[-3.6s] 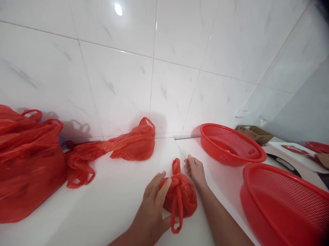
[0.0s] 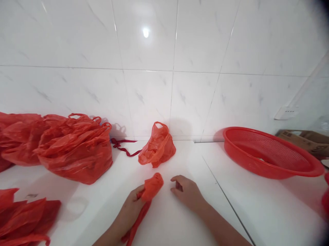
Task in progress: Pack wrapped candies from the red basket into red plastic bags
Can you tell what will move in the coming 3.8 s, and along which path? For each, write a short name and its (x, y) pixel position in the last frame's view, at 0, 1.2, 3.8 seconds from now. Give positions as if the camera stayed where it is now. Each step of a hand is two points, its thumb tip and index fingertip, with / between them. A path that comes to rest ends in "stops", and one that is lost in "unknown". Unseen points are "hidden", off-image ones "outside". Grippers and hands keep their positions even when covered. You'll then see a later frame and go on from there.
red plastic bag: (149, 193) (189, 175) (193, 218)
left hand: (151, 194)/(154, 196) (180, 172)/(182, 164) (162, 213)/(185, 197)
right hand: (176, 190)/(172, 184) (197, 167)/(202, 172) (199, 181)/(200, 183)

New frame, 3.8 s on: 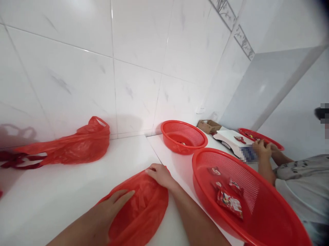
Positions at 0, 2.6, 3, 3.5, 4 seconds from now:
red plastic bag: (140, 208) (136, 198) (132, 205) (131, 201) (132, 202)
handful of red wrapped candies: (229, 198) (211, 167) (136, 200) (134, 197) (134, 197)
small red wrapped candy: (214, 172) (214, 172) (214, 172) (214, 172) (208, 158)
left hand: (105, 223)/(132, 193) (102, 229)/(110, 205) (98, 231)/(109, 205) (103, 229)/(109, 205) (103, 232)/(110, 209)
right hand: (146, 172)/(148, 174) (208, 166)/(209, 167) (138, 203)/(123, 195) unknown

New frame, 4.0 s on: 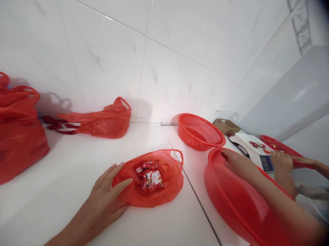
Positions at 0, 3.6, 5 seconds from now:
red plastic bag: (150, 180) (138, 163) (139, 168)
left hand: (125, 197)/(132, 181) (128, 137)/(134, 141) (134, 140)/(138, 141)
right hand: (227, 158)/(223, 155) (155, 133)/(144, 140) (139, 150)/(138, 143)

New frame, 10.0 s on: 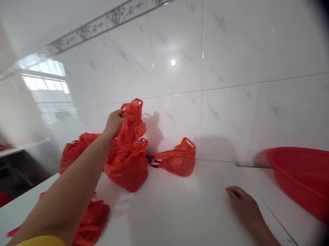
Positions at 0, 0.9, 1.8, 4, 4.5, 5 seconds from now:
red plastic bag: hidden (209, 213) (208, 203) outside outside outside
crumpled bunch of red plastic bags: hidden (231, 169) (219, 167) stops
right hand: (229, 191)/(227, 193) (249, 183)/(250, 181) (226, 194)/(222, 196) outside outside outside/(256, 245)

